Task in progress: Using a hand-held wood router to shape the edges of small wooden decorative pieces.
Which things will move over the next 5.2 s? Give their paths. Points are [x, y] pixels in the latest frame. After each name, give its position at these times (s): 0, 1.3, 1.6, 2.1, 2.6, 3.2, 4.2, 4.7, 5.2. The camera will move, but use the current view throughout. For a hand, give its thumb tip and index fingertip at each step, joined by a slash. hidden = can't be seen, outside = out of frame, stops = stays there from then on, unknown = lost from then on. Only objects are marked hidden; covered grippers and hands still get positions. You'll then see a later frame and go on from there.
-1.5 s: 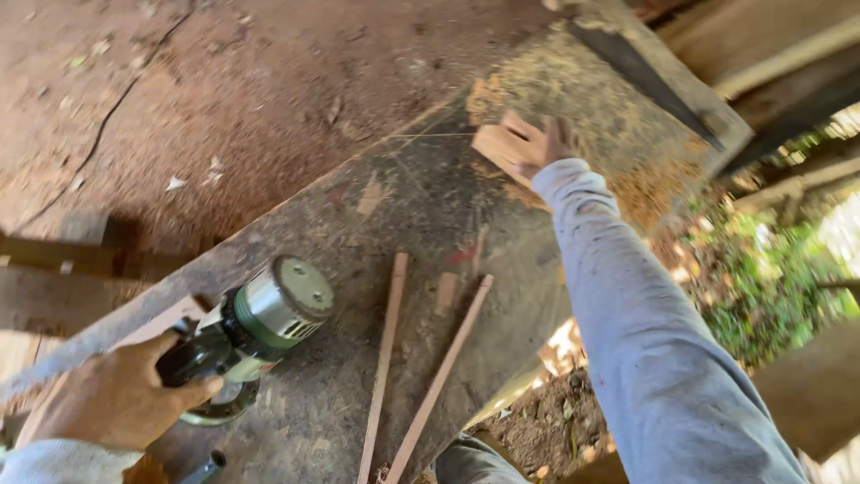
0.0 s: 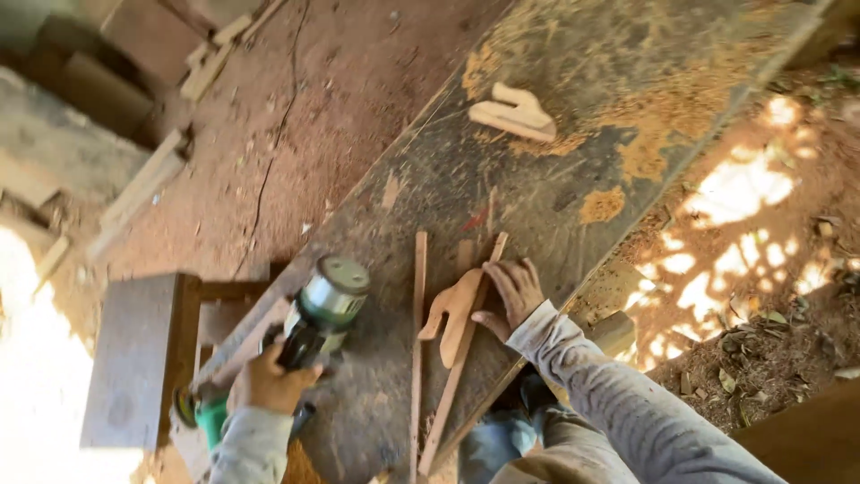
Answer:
green and silver wood router: [320, 316] [415, 274] [416, 275] [420, 274] [424, 265] [430, 262] [434, 261] [422, 267] [409, 280]
curved slotted wooden piece: [453, 312] [461, 338] [466, 340] [465, 341] [473, 339] [473, 340] [478, 341] [470, 342] [466, 346]
left hand: [312, 373]/[296, 357] [425, 345]/[422, 337] [422, 347]/[422, 336] [423, 349]/[424, 339] [419, 337]/[420, 327] [418, 332]/[419, 320] [420, 331]/[421, 318] [413, 339]/[414, 325] [402, 353]/[403, 341]
right hand: [471, 318]/[486, 263] [482, 293]/[482, 274] [483, 298]/[488, 279] [488, 301]/[487, 284] [497, 297]/[495, 284] [500, 300]/[502, 288] [506, 303]/[510, 290] [495, 304]/[496, 289] [490, 320]/[485, 302]

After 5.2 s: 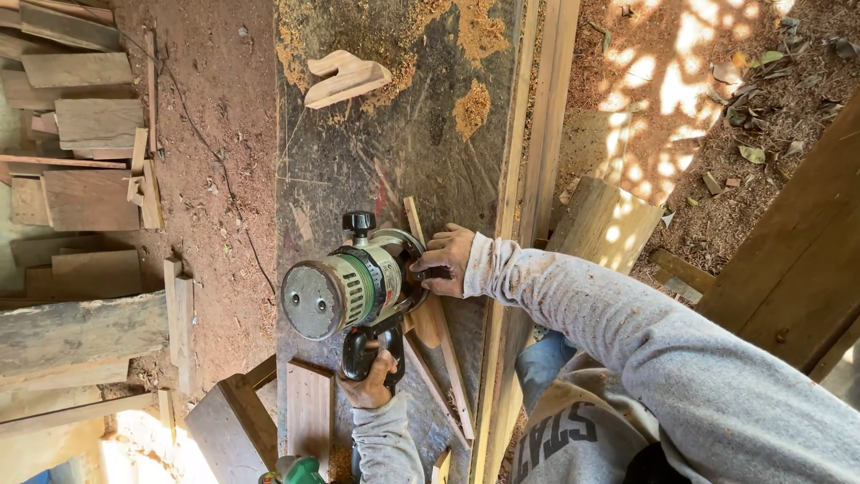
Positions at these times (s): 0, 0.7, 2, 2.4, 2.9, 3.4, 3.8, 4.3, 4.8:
green and silver wood router: [348, 293] [343, 310] [355, 357] [355, 357] [354, 361] [349, 354] [322, 376] [317, 378] [325, 376]
curved slotted wooden piece: [425, 320] [426, 320] [409, 269] [409, 266] [409, 267] [408, 270] [405, 298] [421, 284] [403, 393]
left hand: [382, 356]/[377, 346] [385, 368]/[380, 358] [416, 402]/[404, 393] [419, 401]/[407, 394] [421, 401]/[407, 395] [403, 403]/[383, 396] [354, 436]/[340, 430] [328, 413]/[323, 424] [335, 416]/[327, 417]
right hand: [432, 283]/[419, 270] [438, 292]/[406, 274] [437, 319]/[405, 298] [432, 325]/[403, 301] [432, 325]/[402, 300] [439, 322]/[400, 289] [417, 301]/[391, 258] [426, 271]/[404, 240] [419, 413]/[397, 397]

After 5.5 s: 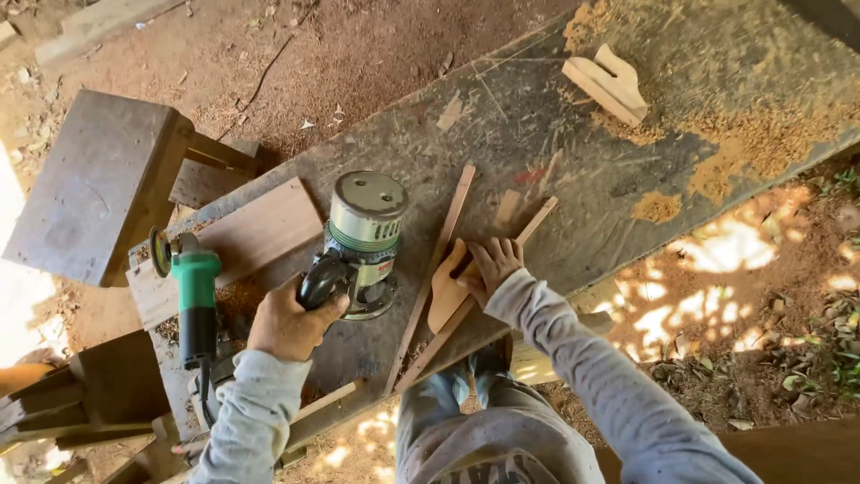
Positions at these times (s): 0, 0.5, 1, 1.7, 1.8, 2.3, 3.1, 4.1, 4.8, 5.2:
green and silver wood router: [357, 245] [349, 263] [396, 256] [406, 263] [407, 261] [407, 253] [412, 242] [402, 264] [384, 289] [381, 306]
curved slotted wooden piece: [449, 286] [450, 291] [456, 306] [456, 319] [451, 319] [455, 322] [468, 318] [460, 324] [481, 266] [468, 262]
left hand: [347, 304]/[329, 302] [356, 334]/[340, 313] [405, 332]/[392, 317] [400, 338]/[399, 327] [400, 337]/[399, 326] [395, 330]/[396, 315] [401, 320]/[404, 310] [396, 344]/[394, 329] [389, 374]/[388, 359] [384, 392]/[384, 375]
right hand: [461, 286]/[471, 244] [458, 287]/[474, 238] [462, 295]/[464, 251] [466, 293]/[471, 276] [464, 293]/[468, 276] [469, 290]/[474, 272] [481, 280]/[485, 266] [472, 297]/[473, 280] [470, 309]/[467, 298] [453, 295]/[463, 267]

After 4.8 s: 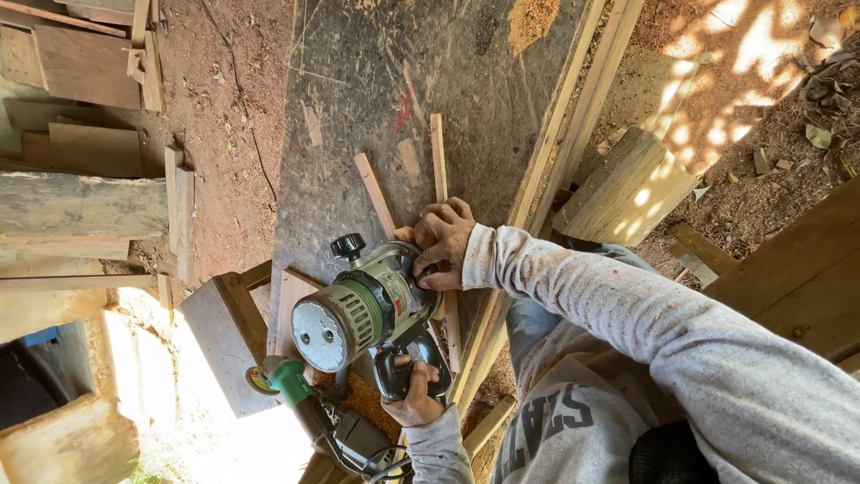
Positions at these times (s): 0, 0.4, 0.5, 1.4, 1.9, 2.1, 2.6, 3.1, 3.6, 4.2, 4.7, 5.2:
green and silver wood router: [363, 315] [374, 326] [375, 328] [386, 355] [389, 360] [388, 362] [390, 362] [356, 337] [305, 297] [311, 277] [310, 280] [315, 274]
curved slotted wooden piece: [408, 238] [406, 237] [407, 238] [413, 251] [414, 253] [414, 254] [414, 254] [417, 257] [426, 265] [425, 212] [466, 219] [506, 175]
left hand: [419, 369]/[406, 361] [428, 382]/[414, 373] [430, 384]/[414, 374] [444, 403]/[433, 394] [450, 407]/[437, 399] [451, 408]/[436, 402] [452, 409]/[439, 402] [391, 407]/[364, 384] [311, 343]/[306, 357] [305, 293]/[299, 295] stops
right hand: [427, 281]/[421, 272] [417, 273]/[406, 246] [418, 275]/[406, 246] [434, 290]/[401, 241] [439, 295]/[399, 241] [441, 297]/[399, 240] [444, 296]/[399, 239] [423, 270]/[402, 230] [452, 267]/[416, 245] [419, 206]/[428, 196] [453, 192]/[448, 180] [525, 206]/[510, 168]

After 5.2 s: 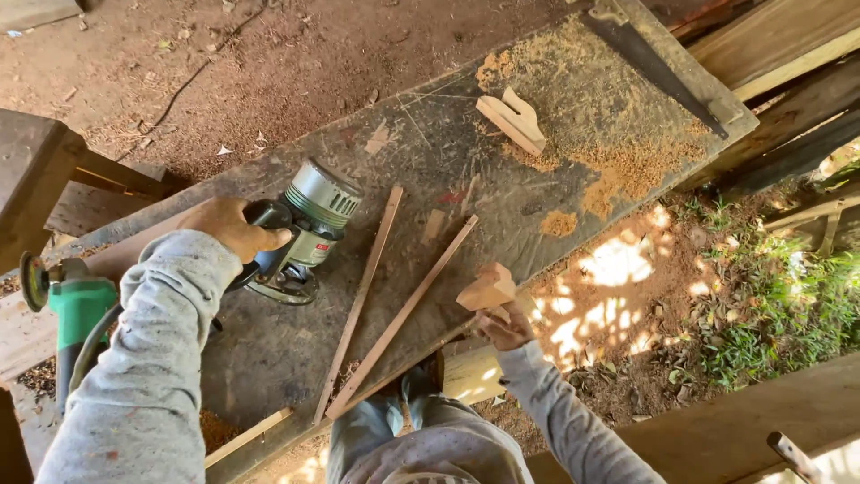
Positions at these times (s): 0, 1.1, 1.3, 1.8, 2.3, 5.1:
curved slotted wooden piece: [486, 289] [491, 210] [481, 220] [464, 235] [472, 264] outside
left hand: [286, 240]/[259, 234] [285, 234]/[262, 233] [284, 238]/[259, 233] [292, 230]/[269, 223] [263, 226]/[261, 186] unknown
right hand: [483, 317]/[491, 287] [494, 238]/[492, 206] [483, 240]/[482, 214] [465, 242]/[466, 231] [529, 247]/[465, 249] outside

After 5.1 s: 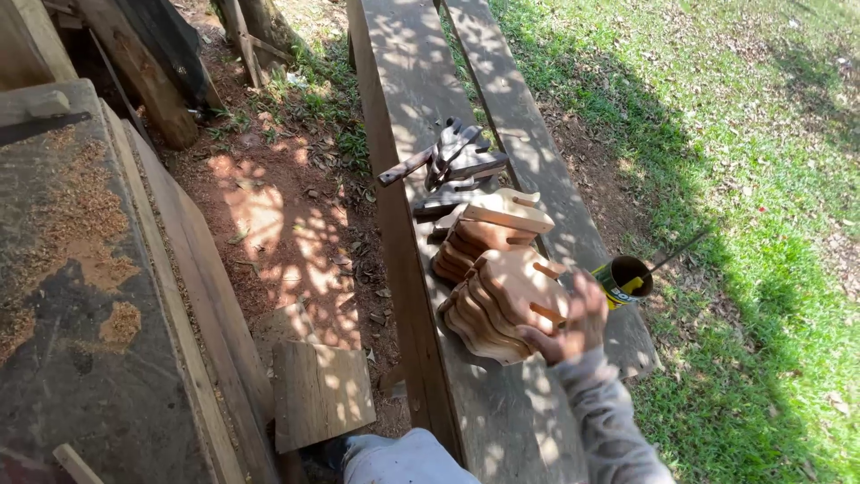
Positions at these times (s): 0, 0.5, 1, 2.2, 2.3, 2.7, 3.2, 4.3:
right hand: [511, 332]/[568, 266] [517, 338]/[522, 258] [323, 346]/[285, 305] [162, 483]/outside outside outside [93, 458]/[57, 480] outside

